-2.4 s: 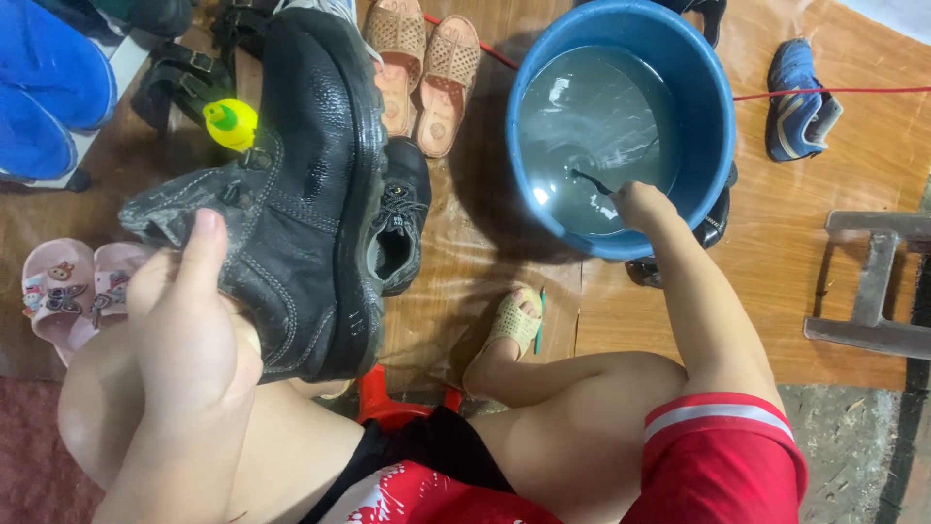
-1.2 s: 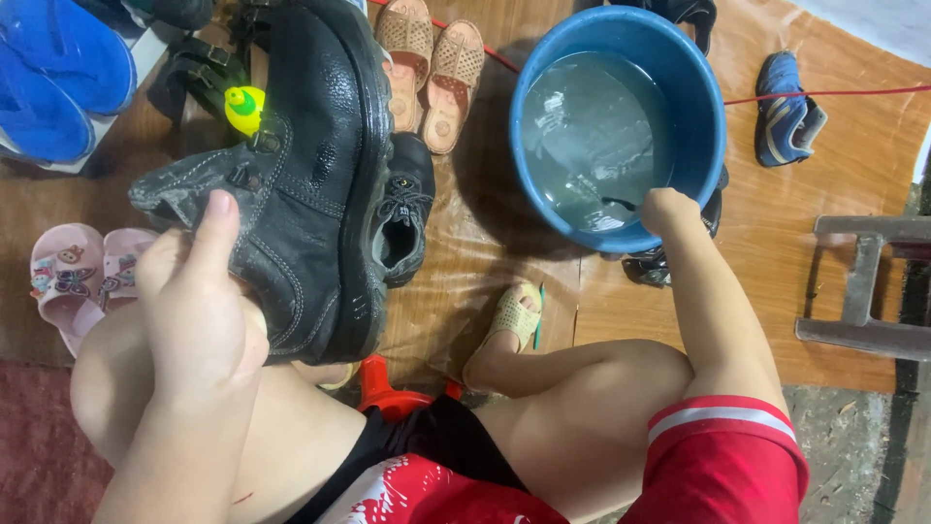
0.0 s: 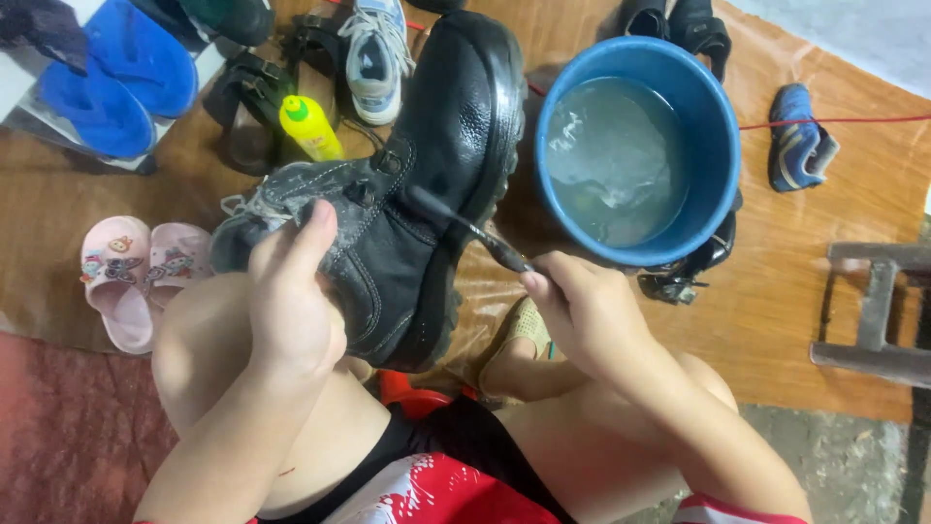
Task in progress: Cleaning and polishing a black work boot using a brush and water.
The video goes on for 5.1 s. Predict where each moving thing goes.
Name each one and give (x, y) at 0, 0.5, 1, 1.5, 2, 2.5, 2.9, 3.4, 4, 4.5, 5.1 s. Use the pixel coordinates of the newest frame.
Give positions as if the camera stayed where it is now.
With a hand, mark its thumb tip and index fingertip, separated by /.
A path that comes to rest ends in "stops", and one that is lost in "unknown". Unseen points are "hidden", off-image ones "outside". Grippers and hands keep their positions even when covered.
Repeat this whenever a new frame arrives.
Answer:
black work boot: (415, 204) (420, 211) (419, 202) (404, 193) (377, 185) (409, 191) (388, 187) (381, 213) (389, 228) (358, 213) (360, 209)
black toothbrush: (477, 234) (445, 300) (478, 285) (464, 297) (462, 312) (485, 280) (472, 306) (467, 311) (468, 293) (506, 307) (459, 325)
left hand: (353, 181)/(355, 220) (354, 193)/(353, 228) (347, 193)/(349, 233) (329, 170)/(331, 193) (294, 170)/(323, 181) (347, 165)/(337, 177) (320, 156)/(318, 167) (318, 156)/(331, 169) (330, 172)/(356, 199) (284, 162)/(319, 185) (278, 151)/(314, 176)
right hand: (534, 278)/(533, 275) (493, 336)/(501, 329) (525, 317)/(534, 313) (512, 323)/(520, 318) (519, 331)/(527, 327) (525, 317)/(531, 312) (515, 334)/(527, 332) (521, 335)/(525, 321) (521, 321)/(531, 321) (536, 330)/(540, 320) (509, 342)/(518, 336)

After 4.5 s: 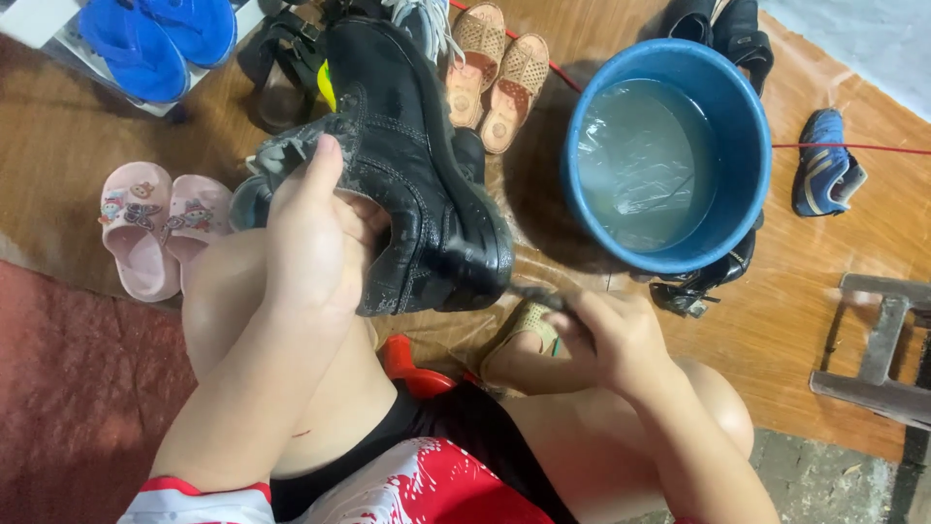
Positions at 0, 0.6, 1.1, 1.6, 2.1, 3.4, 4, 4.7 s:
black work boot: (400, 175) (403, 171) (385, 174) (370, 162) (373, 166) (410, 175) (453, 179) (499, 293)
black toothbrush: (527, 293) (478, 305) (484, 317) (476, 300) (496, 283) (529, 253) (433, 276) (526, 143)
left hand: (338, 111)/(363, 143) (335, 97)/(359, 133) (307, 99)/(337, 138) (284, 98)/(317, 135) (292, 102)/(321, 132) (349, 117)/(353, 152) (437, 147)/(429, 159) (499, 228)/(465, 266)
right hand: (556, 318)/(560, 309) (528, 327)/(535, 322) (527, 327)/(538, 316) (518, 322)/(523, 313) (536, 318)/(548, 305) (563, 291)/(576, 294) (438, 336)/(495, 306) (494, 271)/(525, 244)

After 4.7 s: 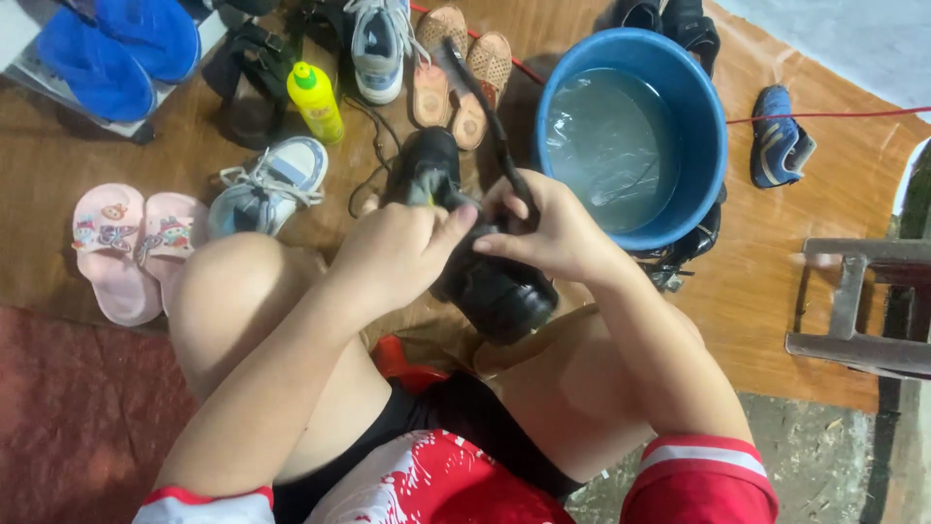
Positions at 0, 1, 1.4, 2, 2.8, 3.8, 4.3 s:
black work boot: (480, 269) (483, 248) (410, 180) (364, 160) (377, 142) (454, 134) (465, 124)
black toothbrush: (492, 124) (559, 172) (478, 228) (466, 254) (467, 274) (518, 119) (551, 100)
left hand: (474, 203)/(446, 249) (466, 205)/(465, 226) (368, 160)/(387, 174) (279, 111)/(302, 118) (280, 106)/(315, 100) (346, 143)/(447, 104) (453, 179)/(483, 140)
right hand: (474, 249)/(501, 220) (601, 199)/(588, 237) (514, 255)/(546, 269) (501, 263)/(525, 265) (495, 285)/(516, 285) (453, 229)/(506, 209) (499, 179)/(528, 165)

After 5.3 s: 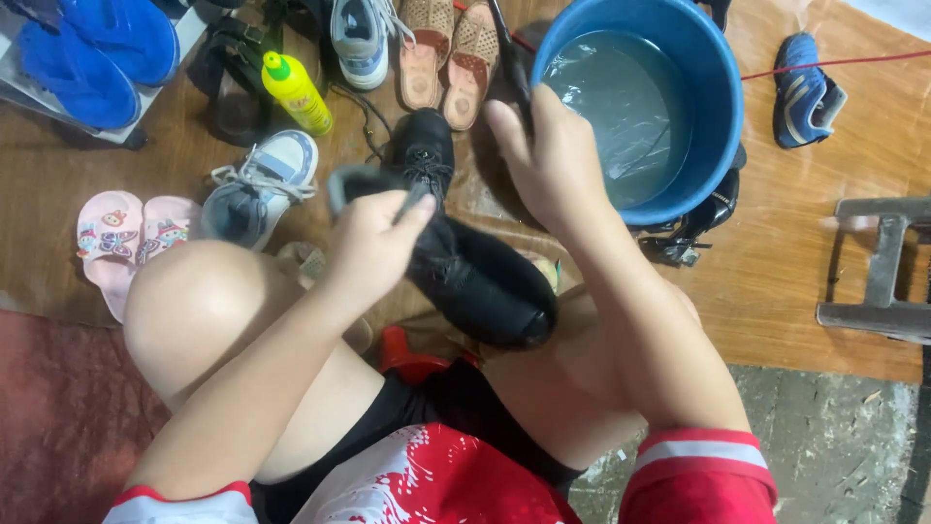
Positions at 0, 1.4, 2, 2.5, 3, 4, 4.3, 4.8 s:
black work boot: (454, 265) (422, 130) (429, 134) (444, 143) (394, 140) (371, 156) (376, 172) (387, 182)
black toothbrush: (511, 61) (427, 263) (445, 245) (449, 253) (474, 217) (489, 211) (454, 234) (441, 200)
left hand: (429, 196)/(415, 239) (321, 158)/(365, 154) (326, 147)/(372, 142) (319, 162)/(352, 161) (308, 179)/(344, 180) (350, 213)/(351, 253) (326, 201)/(352, 235) (344, 178)/(361, 229)
right hand: (498, 107)/(525, 135) (461, 301)/(473, 309) (480, 278)/(493, 281) (478, 278)/(489, 300) (497, 264)/(501, 309) (513, 266)/(510, 299) (485, 286)/(488, 327) (459, 238)/(457, 287)

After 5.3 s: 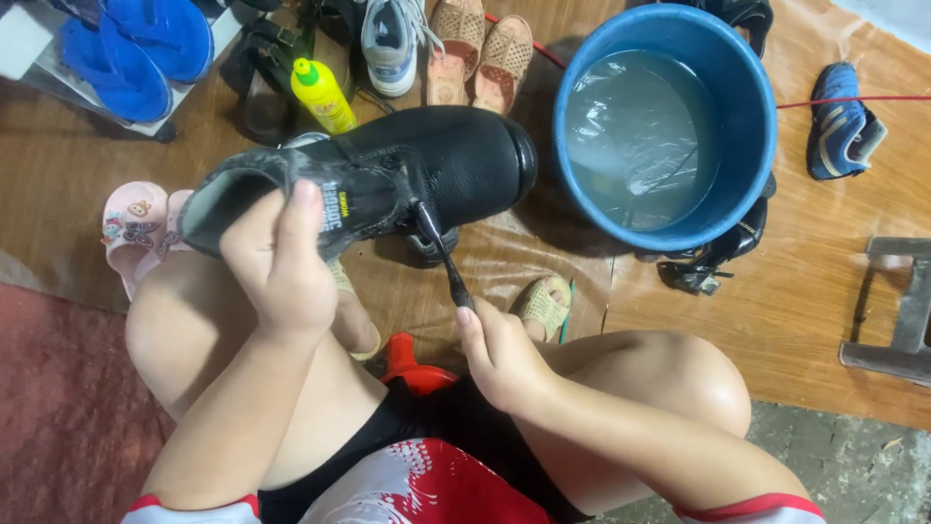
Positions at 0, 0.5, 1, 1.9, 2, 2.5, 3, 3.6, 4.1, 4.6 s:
black work boot: (375, 182) (365, 177) (379, 154) (415, 164) (424, 167) (413, 160) (368, 166) (383, 168) (385, 164) (377, 166)
black toothbrush: (444, 258) (452, 217) (433, 244) (452, 259) (428, 284) (479, 233) (662, 163) (625, 199) (614, 201) (634, 188)
left hand: (301, 184)/(336, 213) (317, 195)/(351, 214) (282, 133)/(320, 141) (285, 123)/(314, 133) (291, 123)/(318, 132) (285, 127)/(306, 135) (237, 172)/(242, 208) (299, 160)/(287, 218) (306, 153)/(292, 208) (298, 154)/(292, 206)
right hand: (467, 308)/(465, 339) (474, 268)/(471, 299) (456, 294)/(469, 306) (470, 291)/(481, 286) (455, 311)/(465, 306) (494, 266)/(502, 268) (676, 188)/(658, 208) (632, 209)/(625, 218) (617, 210)/(613, 214) (641, 216)/(641, 197)

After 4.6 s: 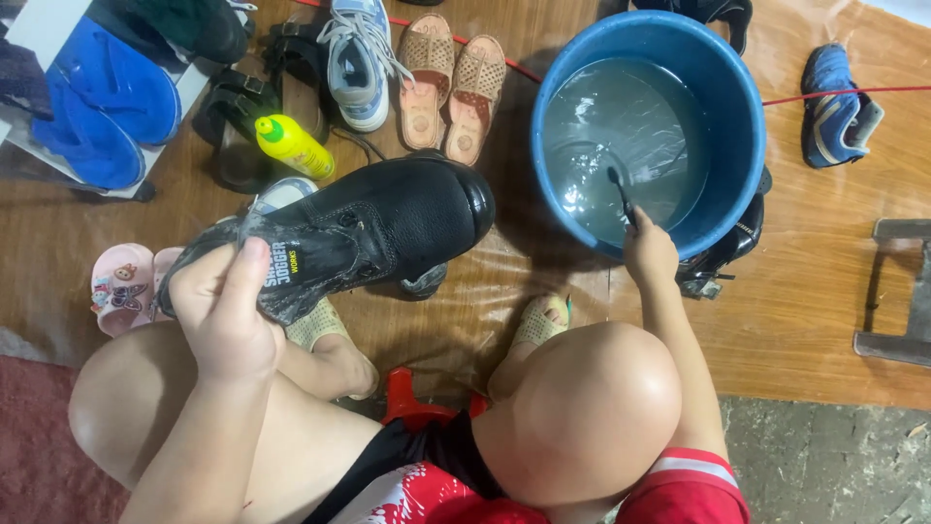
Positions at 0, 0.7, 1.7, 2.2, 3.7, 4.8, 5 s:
black work boot: (342, 237) (353, 243) (369, 252) (349, 257) (344, 251) (327, 241) (326, 242)
black toothbrush: (624, 199) (668, 165) (393, 307) (434, 309) (408, 327) (458, 284) (425, 273)
left hand: (258, 240)/(257, 292) (267, 239)/(285, 289) (246, 263)/(265, 299) (257, 270)/(289, 283) (178, 247)/(221, 236) (169, 252)/(201, 238) (169, 263)/(198, 254)
right hand: (634, 228)/(632, 207) (677, 196)/(678, 178) (455, 357)/(431, 328) (469, 358)/(448, 325) (464, 364)/(433, 342) (499, 331)/(472, 299) (487, 346)/(458, 313)

